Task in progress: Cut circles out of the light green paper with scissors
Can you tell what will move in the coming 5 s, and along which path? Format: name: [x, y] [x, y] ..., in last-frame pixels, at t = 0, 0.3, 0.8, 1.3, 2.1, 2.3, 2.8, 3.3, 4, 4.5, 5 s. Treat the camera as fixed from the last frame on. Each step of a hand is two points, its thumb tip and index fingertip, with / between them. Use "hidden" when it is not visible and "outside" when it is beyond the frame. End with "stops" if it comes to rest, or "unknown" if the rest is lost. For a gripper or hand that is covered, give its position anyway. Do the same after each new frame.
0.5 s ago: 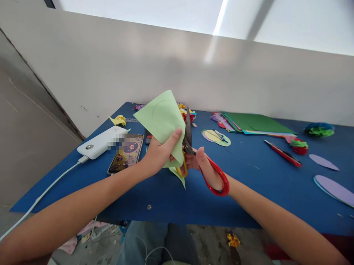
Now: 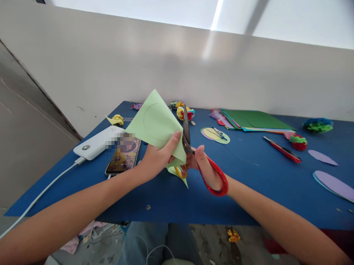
light green paper sheet: [157, 125] [158, 125] [161, 124] [161, 124] [160, 123] [163, 121] [169, 117] stops
scissors with red and yellow handles: [191, 152] [193, 153] [198, 156] [198, 155] [195, 154] [197, 151] [205, 150] stops
left hand: [183, 131]/[173, 154] [184, 132]/[182, 148] [190, 138]/[183, 166] [192, 138]/[181, 166] [178, 132]/[178, 150] [176, 131]/[170, 129] [182, 142]/[179, 143] [185, 144]/[175, 162] [183, 144]/[179, 167] [184, 144]/[180, 168] [183, 143]/[173, 167]
right hand: [201, 145]/[172, 160] [204, 146]/[174, 164] [208, 155]/[182, 166] [207, 150]/[179, 167] [203, 148]/[178, 162] [208, 147]/[178, 160] [220, 145]/[178, 152] [217, 144]/[181, 154] [226, 145]/[181, 162] [227, 147]/[178, 161] [224, 145]/[183, 165]

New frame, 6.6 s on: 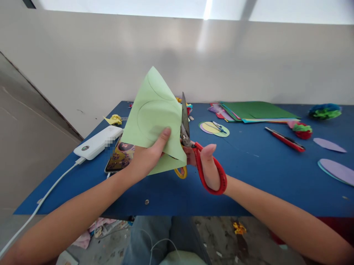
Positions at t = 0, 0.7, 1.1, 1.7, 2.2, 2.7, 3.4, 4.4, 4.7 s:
light green paper sheet: [155, 118] [158, 120] [158, 121] [158, 120] [158, 116] [159, 118] [160, 115] [161, 116] [163, 117]
left hand: [169, 129]/[164, 125] [173, 130]/[168, 139] [176, 132]/[173, 140] [175, 132]/[174, 142] [173, 133]/[168, 129] [174, 133]/[169, 123] [172, 133]/[170, 124] [168, 135]/[167, 128] [164, 129]/[166, 128]
right hand: [209, 143]/[167, 149] [204, 138]/[166, 150] [207, 138]/[168, 149] [208, 137]/[167, 147] [208, 137]/[167, 144] [211, 138]/[171, 150] [208, 137]/[179, 154] [212, 137]/[175, 146] [209, 134]/[175, 146]

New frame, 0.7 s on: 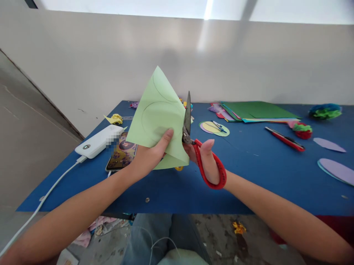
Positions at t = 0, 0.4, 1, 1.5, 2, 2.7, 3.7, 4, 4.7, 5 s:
light green paper sheet: [159, 119] [159, 120] [159, 119] [159, 116] [160, 118] [161, 114] [162, 115] [164, 117] [175, 103] [173, 98]
left hand: [174, 129]/[169, 138] [177, 131]/[174, 139] [176, 131]/[174, 141] [173, 132]/[169, 128] [175, 132]/[169, 123] [173, 132]/[170, 123] [168, 134]/[168, 128] [165, 128]/[167, 127] [174, 143]/[170, 140] [172, 130]/[168, 122]
right hand: [204, 137]/[167, 149] [208, 137]/[168, 148] [208, 136]/[168, 146] [208, 136]/[168, 142] [212, 137]/[171, 149] [209, 136]/[180, 153] [213, 136]/[175, 145] [210, 133]/[176, 145] [208, 130]/[177, 140] [212, 131]/[176, 141]

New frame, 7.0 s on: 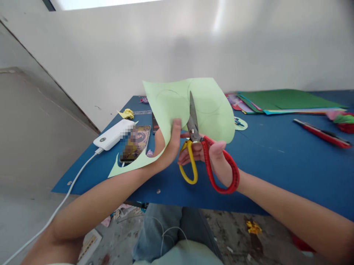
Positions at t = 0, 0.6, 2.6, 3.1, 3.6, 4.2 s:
light green paper sheet: [183, 109] [199, 111] [198, 115] [199, 114] [197, 114] [196, 114]
left hand: [181, 118]/[183, 127] [187, 124]/[192, 123] [193, 132]/[185, 152] [192, 129]/[190, 151] [191, 129]/[185, 152] [192, 129]/[188, 153]
right hand: [219, 141]/[179, 134] [204, 135]/[180, 130] unknown

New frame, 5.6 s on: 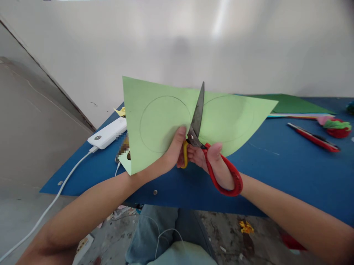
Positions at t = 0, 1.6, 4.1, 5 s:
light green paper sheet: [185, 120] [186, 120] hidden [175, 113]
scissors with red and yellow handles: [198, 144] [200, 142] [202, 128] [200, 134]
left hand: [185, 119]/[184, 158] [186, 124]/[191, 155] unknown
right hand: [216, 140]/[182, 162] [219, 135]/[185, 161] [219, 114]/[180, 139] [219, 123]/[180, 150]

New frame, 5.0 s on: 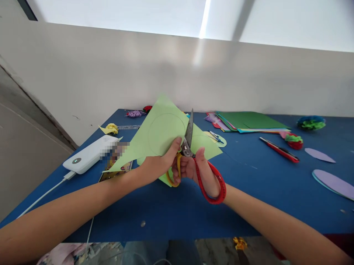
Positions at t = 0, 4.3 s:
light green paper sheet: [165, 135] [155, 137]
left hand: [181, 139]/[176, 156] [185, 143]/[174, 172]
right hand: [205, 144]/[171, 172] [204, 151]/[177, 176]

